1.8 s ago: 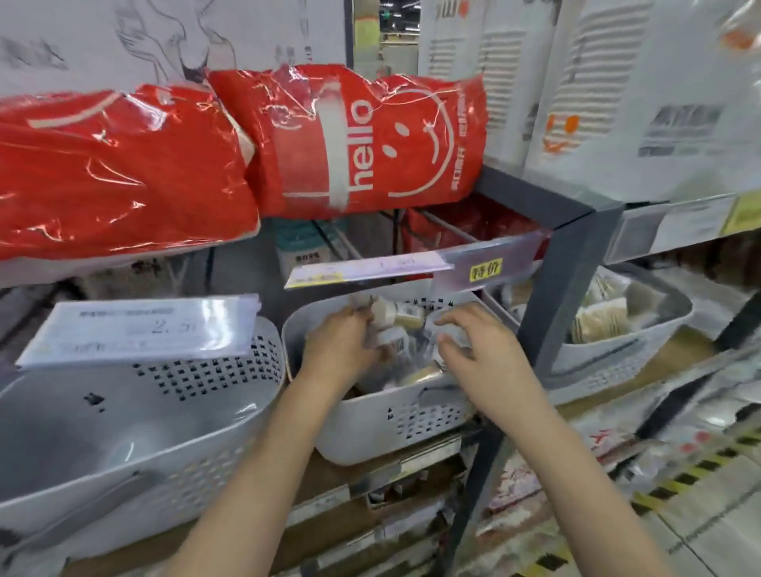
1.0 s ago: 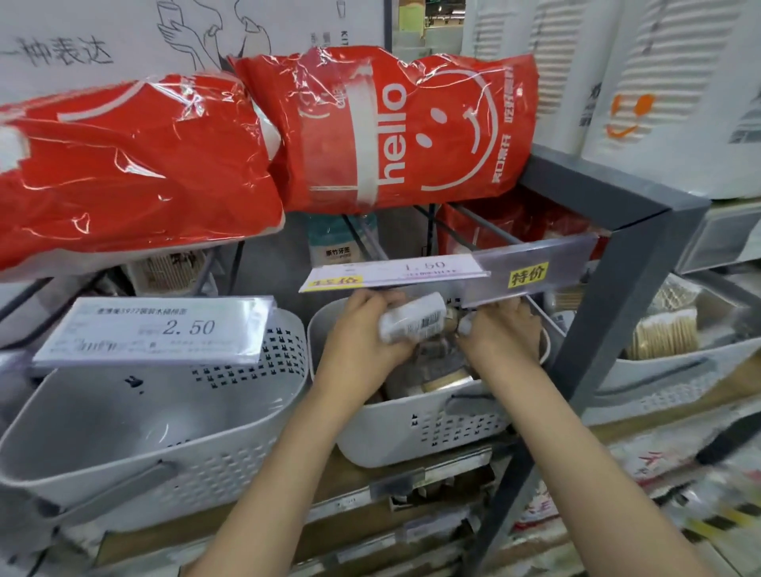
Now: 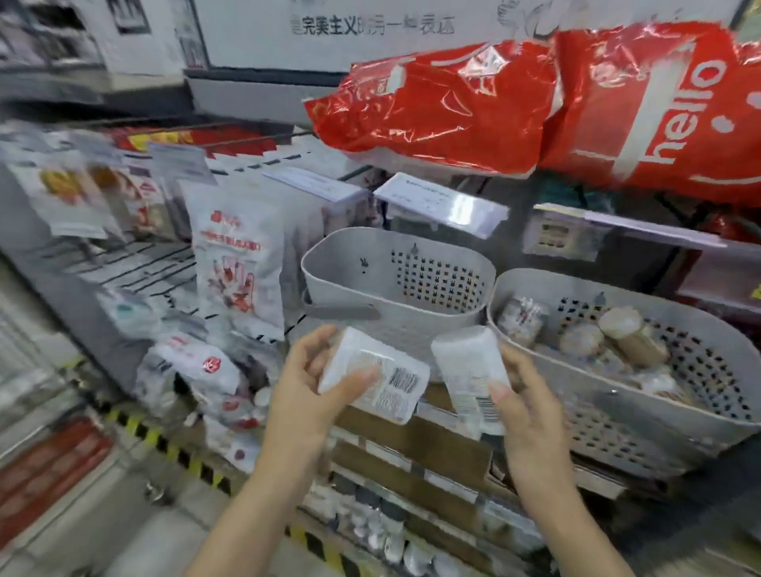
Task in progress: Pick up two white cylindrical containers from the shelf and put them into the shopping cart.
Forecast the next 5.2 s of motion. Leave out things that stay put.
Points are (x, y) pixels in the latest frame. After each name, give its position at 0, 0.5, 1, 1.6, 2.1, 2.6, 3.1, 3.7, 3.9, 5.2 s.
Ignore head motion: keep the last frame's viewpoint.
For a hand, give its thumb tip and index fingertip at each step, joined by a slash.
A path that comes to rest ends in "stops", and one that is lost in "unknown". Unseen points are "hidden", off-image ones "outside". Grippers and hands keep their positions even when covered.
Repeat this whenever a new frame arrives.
white barcode-labelled container: (375, 375) (18, 576) outside outside outside outside outside hidden hidden hidden
white barcode-labelled container: (473, 378) (159, 500) outside outside outside outside outside outside outside hidden
left hand: (383, 373)/(345, 327) outside/(22, 520) outside outside outside outside outside outside outside outside/(0, 348)
right hand: (488, 387)/(477, 339) (156, 484)/(153, 469) outside outside outside outside outside outside outside (38, 401)/(56, 392)

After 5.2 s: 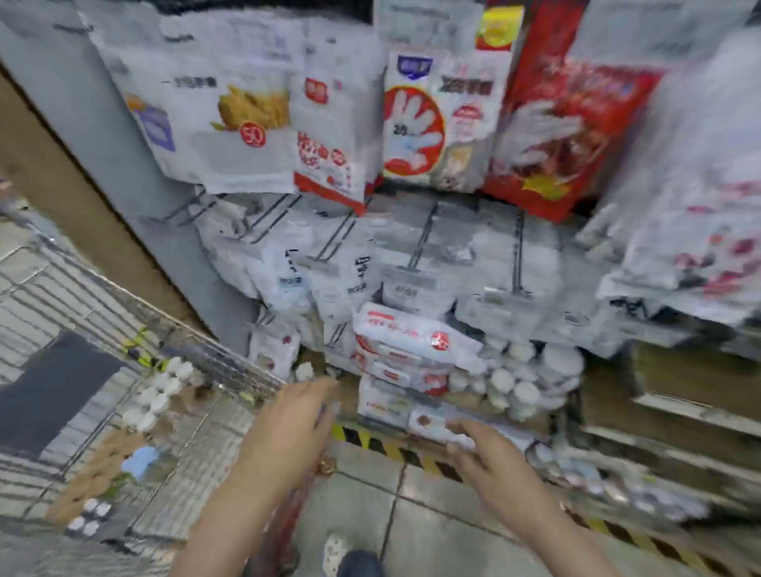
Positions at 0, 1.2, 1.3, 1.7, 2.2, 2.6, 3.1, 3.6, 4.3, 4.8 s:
left hand: (337, 394)/(340, 372) outside outside outside outside outside outside outside outside outside
right hand: (445, 438)/(438, 419) outside outside outside outside outside outside outside outside outside

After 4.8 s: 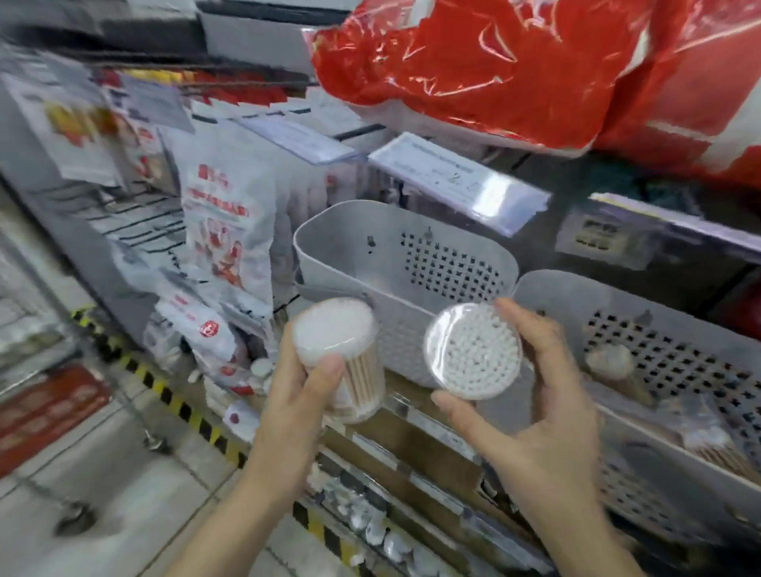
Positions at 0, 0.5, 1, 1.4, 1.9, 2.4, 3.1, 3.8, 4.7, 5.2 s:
round cotton swab jar: (340, 357) outside outside outside outside outside (52, 386) (59, 389) outside hidden
round cotton swab jar: (473, 351) (54, 426) outside outside outside (14, 342) (54, 367) (53, 363) outside hidden
left hand: (349, 360)/(339, 306) outside outside outside outside outside (58, 388)/(51, 380) (51, 391)/(56, 383) outside (18, 380)/(66, 361)
right hand: (424, 399)/(486, 299) (37, 438)/(75, 372) outside outside outside (20, 359)/(33, 335) (69, 375)/(77, 360) (68, 377)/(76, 360) (13, 339)/(33, 329) (52, 465)/(85, 434)

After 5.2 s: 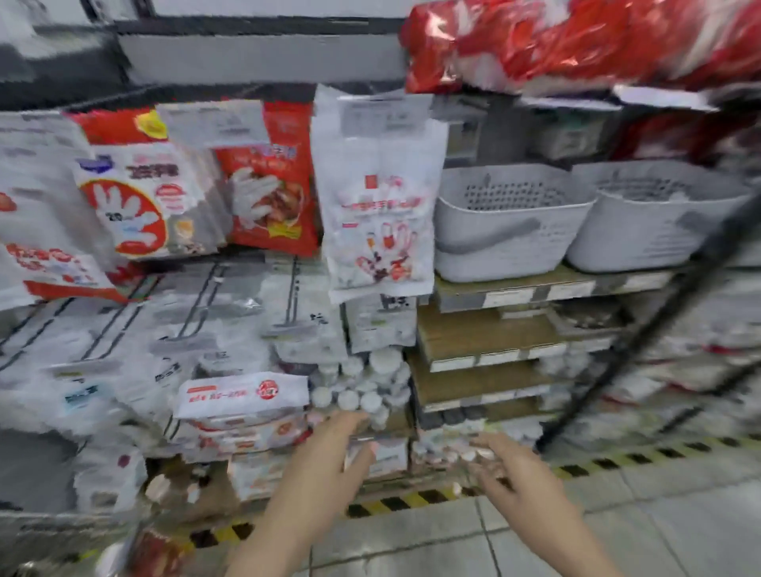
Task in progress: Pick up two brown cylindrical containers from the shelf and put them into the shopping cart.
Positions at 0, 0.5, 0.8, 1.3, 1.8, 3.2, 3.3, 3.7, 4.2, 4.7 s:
brown toothpick jar with white lid: hidden hidden (617, 206) (617, 206) (617, 206) (645, 158) (664, 152) (668, 195) (591, 383) outside
brown toothpick jar with white lid: hidden hidden hidden hidden hidden (666, 176) (673, 167) (711, 166) (588, 310) (369, 567)
left hand: (379, 432)/(380, 399) (598, 355)/(609, 345) (638, 255)/(634, 249) (676, 167)/(649, 178) (628, 189)/(624, 186) (655, 159)/(649, 138) (687, 155)/(663, 139) (688, 190)/(660, 176) (600, 350)/(554, 366) outside
right hand: (469, 455)/(456, 425) (703, 409)/(699, 397) (702, 308)/(700, 295) (737, 192)/(728, 185) (656, 211)/(637, 206) (662, 182)/(657, 172) (672, 176)/(664, 157) (706, 188)/(705, 151) (605, 310)/(544, 299) outside/(326, 550)

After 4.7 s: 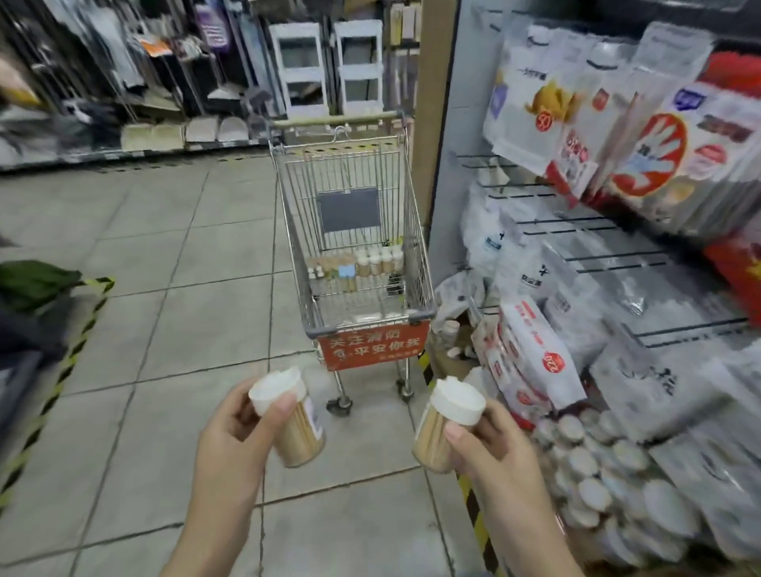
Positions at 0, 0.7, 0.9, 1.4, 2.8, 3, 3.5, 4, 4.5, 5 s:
brown toothpick jar with white lid: (287, 416) (321, 248) (325, 235) (350, 235) (385, 262) stops
brown toothpick jar with white lid: (447, 425) (399, 254) (395, 243) (391, 247) (398, 268) stops
left hand: (301, 393)/(287, 374) (326, 242)/(320, 233) (330, 230)/(323, 221) (357, 235)/(351, 229) (390, 264)/(384, 255) (390, 265)/(385, 258) (388, 267)/(383, 263) (368, 278)/(371, 278) (363, 267)/(365, 265) (423, 250)/(437, 245)
right hand: (445, 441)/(449, 395) (393, 256)/(400, 240) (390, 242)/(396, 231) (385, 250)/(393, 240) (396, 268)/(402, 266) (396, 268)/(402, 265) (396, 273)/(398, 270) (386, 277)/(383, 276) (407, 265)/(403, 264) (476, 308)/(474, 297)

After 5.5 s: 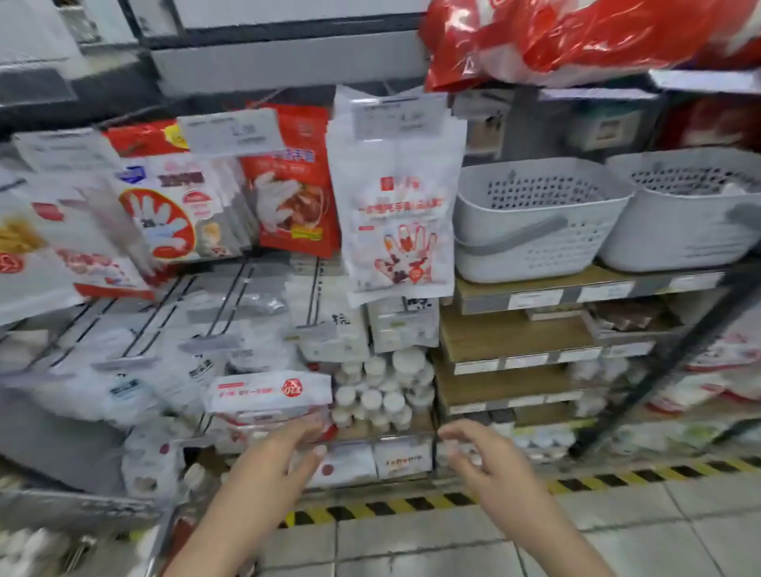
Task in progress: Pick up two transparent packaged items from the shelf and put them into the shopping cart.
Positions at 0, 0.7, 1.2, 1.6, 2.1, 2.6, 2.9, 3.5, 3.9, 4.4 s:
clear packet of cotton swabs: hidden hidden hidden (725, 169) (725, 169) (728, 170) (729, 170) (732, 171) outside (693, 190)
clear packet of cotton swabs: hidden (749, 187) (749, 187) (749, 187) (747, 190) outside outside outside outside outside
left hand: (324, 443)/(331, 420) (735, 293)/(729, 279) (706, 173)/(710, 167) (674, 174)/(665, 172) (683, 172)/(671, 170) (687, 226)/(681, 239) (674, 233)/(674, 246) (673, 185)/(680, 190) (693, 138)/(711, 139) (651, 215)/(648, 206)
right hand: (442, 437)/(431, 429) outside outside (737, 184)/(723, 166) (737, 182)/(742, 176) outside outside outside outside outside

